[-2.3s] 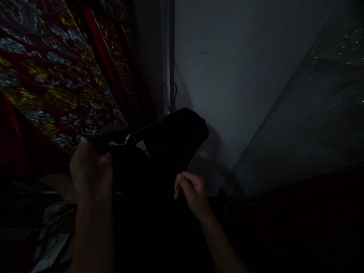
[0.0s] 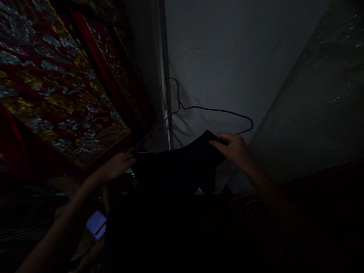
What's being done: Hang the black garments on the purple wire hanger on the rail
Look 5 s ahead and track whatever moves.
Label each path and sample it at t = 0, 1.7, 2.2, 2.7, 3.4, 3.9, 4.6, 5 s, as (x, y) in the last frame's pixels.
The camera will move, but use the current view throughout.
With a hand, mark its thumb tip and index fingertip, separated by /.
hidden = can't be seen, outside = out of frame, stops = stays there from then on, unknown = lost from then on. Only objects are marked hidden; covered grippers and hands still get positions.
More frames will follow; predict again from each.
black garment: (168, 197) (170, 183) (149, 214) (138, 217) (154, 173) (166, 180) (161, 185) (163, 186)
purple wire hanger: (183, 121) (175, 117) (133, 139) (109, 178) (150, 106) (167, 121) (152, 124) (152, 124)
left hand: (136, 158)/(133, 166) (133, 135)/(136, 132) (142, 140)/(151, 132) (117, 187)/(122, 194) (150, 163)/(139, 157) (160, 175)/(160, 171) (167, 197)/(169, 186) (173, 196)/(176, 188)
right hand: (210, 140)/(214, 146) (234, 123)/(221, 133) outside/(171, 225) (182, 162)/(186, 170) (203, 110)/(205, 120) (221, 138)/(223, 136) (173, 193)/(176, 206) (171, 188)/(172, 200)

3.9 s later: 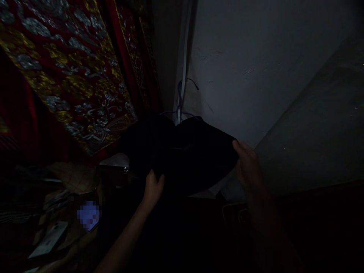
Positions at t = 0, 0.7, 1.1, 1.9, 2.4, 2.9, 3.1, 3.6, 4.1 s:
black garment: (171, 178) (167, 182) (168, 183) (167, 183) (165, 185) (172, 208) (171, 217) (165, 213) (161, 206)
left hand: (164, 173)/(164, 168) (173, 195)/(175, 185) (177, 195)/(180, 187) (173, 147)/(176, 135) (115, 123)/(119, 126) (153, 171)/(153, 172) (181, 165)/(182, 165) (171, 175)/(170, 178) (141, 169)/(133, 160)
right hand: (233, 144)/(233, 142) (179, 192)/(180, 205) (178, 187)/(176, 199) (185, 137)/(180, 149) (181, 156)/(178, 166) (188, 181)/(191, 174) (178, 177)/(178, 165) (197, 136)/(192, 128) (196, 144)/(202, 155)

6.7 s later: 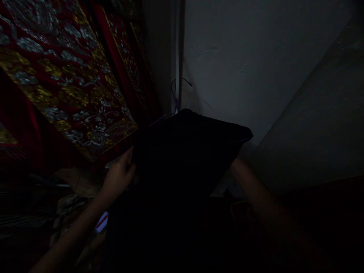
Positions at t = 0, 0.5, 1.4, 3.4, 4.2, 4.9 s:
black garment: (173, 178) (165, 178) (173, 180) (171, 167) (172, 178) (169, 180)
purple wire hanger: (176, 115) (176, 115) (176, 115) (199, 105) (181, 120) (181, 120)
left hand: (134, 163)/(132, 147) (102, 150)/(110, 147) (140, 121)/(143, 117) (128, 158)/(150, 158) (161, 205)/(159, 205) (153, 205)/(139, 197)

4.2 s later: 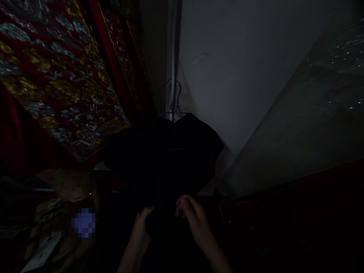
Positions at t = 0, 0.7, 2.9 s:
black garment: (165, 178) (162, 181) (155, 195)
left hand: (154, 206)/(151, 206) (146, 206)/(131, 199) (119, 176)/(119, 177)
right hand: (184, 199)/(181, 209) (177, 202)/(173, 216) (176, 190)/(176, 203)

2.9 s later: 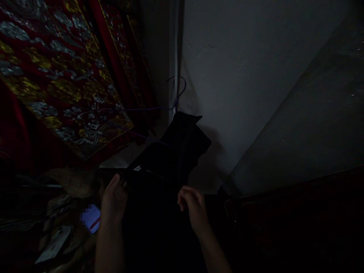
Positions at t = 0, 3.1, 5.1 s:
black garment: (159, 193) (158, 191) (187, 185)
purple wire hanger: (168, 119) (168, 119) (187, 112)
left hand: (123, 174)/(123, 175) (131, 151)/(135, 152) (150, 130)/(156, 119)
right hand: (180, 189)/(180, 202) (199, 137)/(206, 146) (250, 123)/(245, 127)

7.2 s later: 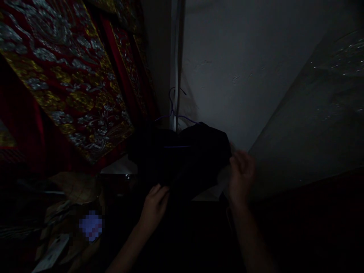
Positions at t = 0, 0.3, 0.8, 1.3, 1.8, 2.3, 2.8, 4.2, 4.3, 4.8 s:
black garment: (173, 178) (170, 182) (165, 182) (165, 182) (162, 180) (170, 184) (162, 190) (176, 208) (170, 208) (162, 200)
left hand: (167, 192)/(171, 190) (175, 199)/(165, 190) (177, 207)/(179, 204) (174, 205)/(174, 205) (165, 185)/(166, 186) (173, 138)/(174, 139) (118, 165)/(121, 158) unknown
right hand: (231, 159)/(236, 155) (181, 202)/(180, 205) (179, 199)/(179, 204) (176, 199)/(177, 211) (181, 130)/(179, 138) (176, 138)/(176, 146) (168, 183)/(170, 194) (205, 149)/(197, 147) (194, 141)/(186, 141) (196, 142)/(199, 151)

